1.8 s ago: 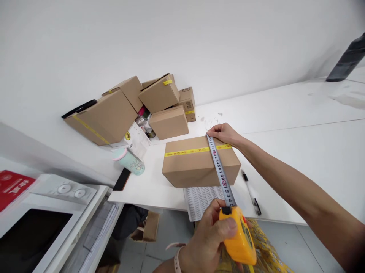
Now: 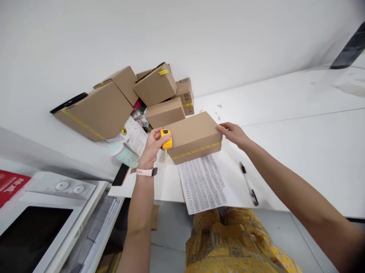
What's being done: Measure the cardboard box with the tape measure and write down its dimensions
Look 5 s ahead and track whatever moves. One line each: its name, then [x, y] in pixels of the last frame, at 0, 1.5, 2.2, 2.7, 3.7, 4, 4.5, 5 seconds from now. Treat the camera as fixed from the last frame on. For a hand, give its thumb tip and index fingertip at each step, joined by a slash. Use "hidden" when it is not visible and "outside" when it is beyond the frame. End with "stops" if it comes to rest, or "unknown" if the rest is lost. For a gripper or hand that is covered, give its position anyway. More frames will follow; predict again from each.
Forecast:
yellow tape measure: [166, 139] [175, 131] stops
black and clear pen: [249, 184] [241, 181] [237, 180] [237, 180] [240, 180] [241, 181] [242, 180] [244, 180]
left hand: [168, 137]/[164, 132] [220, 186]/[216, 171] [217, 184]/[216, 172] unknown
right hand: [215, 125]/[217, 128] [220, 176]/[225, 179] [221, 178]/[231, 184] stops

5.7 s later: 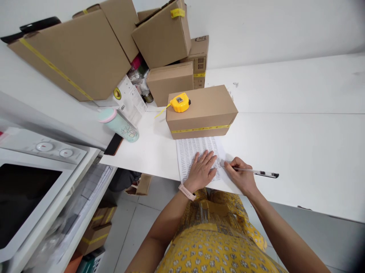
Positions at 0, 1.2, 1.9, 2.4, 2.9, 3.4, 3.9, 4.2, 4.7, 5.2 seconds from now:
yellow tape measure: [181, 102] [181, 102] [181, 102] [181, 102] [179, 105] [170, 98] [201, 145] [169, 116] [158, 107] [158, 109]
black and clear pen: [252, 171] [249, 164] [247, 163] [251, 170] [245, 168] stops
right hand: [225, 162]/[232, 170] [225, 163]/[229, 167] [225, 163]/[229, 168] [244, 160]/[237, 154] [256, 162]/[244, 148] [256, 158]/[247, 148] [226, 138]/[217, 150] [243, 90]/[241, 102] [229, 92]/[229, 99] [226, 93]/[230, 99]

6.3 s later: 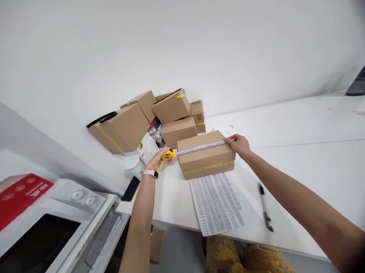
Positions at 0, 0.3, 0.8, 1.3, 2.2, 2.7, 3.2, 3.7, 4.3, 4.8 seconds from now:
long cardboard box with yellow tape: [206, 155] [206, 155] [206, 155] [206, 155] [206, 155] [206, 155] [205, 153] [221, 162] stops
yellow tape measure: [169, 155] [170, 161] [225, 179] [225, 174] [226, 178] [191, 198] [185, 185] [179, 186] [240, 221] [247, 195]
left hand: [170, 148]/[172, 150] [174, 161]/[177, 157] [222, 166]/[227, 172] [221, 159]/[226, 166] [226, 164]/[229, 170] [197, 210]/[197, 187] [189, 195]/[189, 180] [187, 188]/[189, 178] [243, 215]/[235, 202] [247, 184]/[238, 177]
right hand: [224, 139]/[228, 141] [225, 128]/[230, 129] [206, 129]/[205, 130] [203, 133]/[204, 137] [205, 129]/[204, 135] [240, 155]/[237, 151] [235, 165]/[235, 165] [240, 144]/[243, 146] [207, 132]/[211, 134] [204, 140]/[208, 141]

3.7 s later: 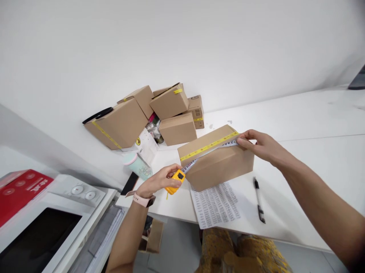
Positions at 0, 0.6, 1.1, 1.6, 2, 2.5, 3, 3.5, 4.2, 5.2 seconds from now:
yellow tape measure: [176, 181] [233, 213] [239, 189] [222, 173] [222, 176] [222, 178] [218, 177] [180, 182] [184, 186] [195, 146]
left hand: [182, 183]/[184, 173] [234, 208]/[228, 196] [238, 178]/[232, 171] [218, 161]/[221, 164] [217, 164]/[222, 167] [218, 165]/[223, 169] [213, 168]/[218, 168] [182, 182]/[181, 170] [185, 188]/[183, 173] [195, 154]/[199, 140]
right hand: [235, 139]/[239, 141] [203, 127]/[207, 130] [200, 135]/[204, 137] [202, 135]/[207, 138] [204, 135]/[207, 138] [205, 135]/[207, 138] [206, 126]/[209, 131] [252, 139]/[248, 141] [253, 162]/[245, 154] [261, 183]/[258, 179]

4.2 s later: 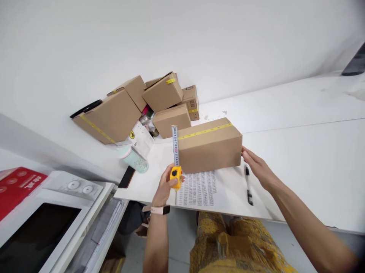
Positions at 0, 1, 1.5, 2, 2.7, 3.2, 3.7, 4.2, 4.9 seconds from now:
yellow tape measure: [176, 177] [188, 137] stops
printed paper sheet: [201, 188] [201, 188] [201, 188] [201, 188] [209, 184] [215, 186] stops
left hand: [177, 178]/[177, 164] [189, 145]/[193, 132] [190, 145]/[191, 124] [185, 175]/[185, 168] [224, 196]/[213, 179] [250, 220]/[236, 193] stops
right hand: [243, 151]/[237, 144] [251, 171]/[249, 167] [247, 179]/[244, 173] [252, 183]/[250, 177] [254, 179]/[240, 182] [231, 178]/[235, 179] [229, 179]/[239, 186] stops

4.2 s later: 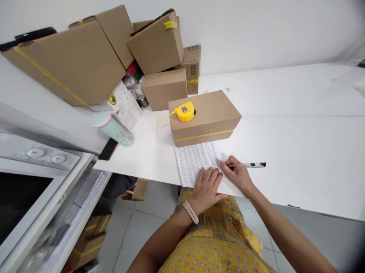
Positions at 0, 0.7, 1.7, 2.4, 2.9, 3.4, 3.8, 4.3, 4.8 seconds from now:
black and clear pen: [245, 165] [245, 165] [246, 165] [246, 164] [247, 164] [247, 164] [247, 163] [255, 168] [241, 168]
left hand: [230, 197]/[222, 174] [230, 197]/[221, 174] [230, 197]/[221, 174] [230, 197]/[221, 174] [230, 197]/[221, 174] [230, 197]/[221, 174] [230, 197]/[221, 174] [230, 197]/[222, 174] [194, 132]/[186, 122]
right hand: [219, 162]/[227, 169] [220, 161]/[228, 168] [221, 162]/[228, 167] [222, 161]/[228, 167] [223, 161]/[229, 167] [223, 161]/[230, 167] [222, 160]/[230, 167] [230, 157]/[232, 160] [249, 160]/[238, 149]

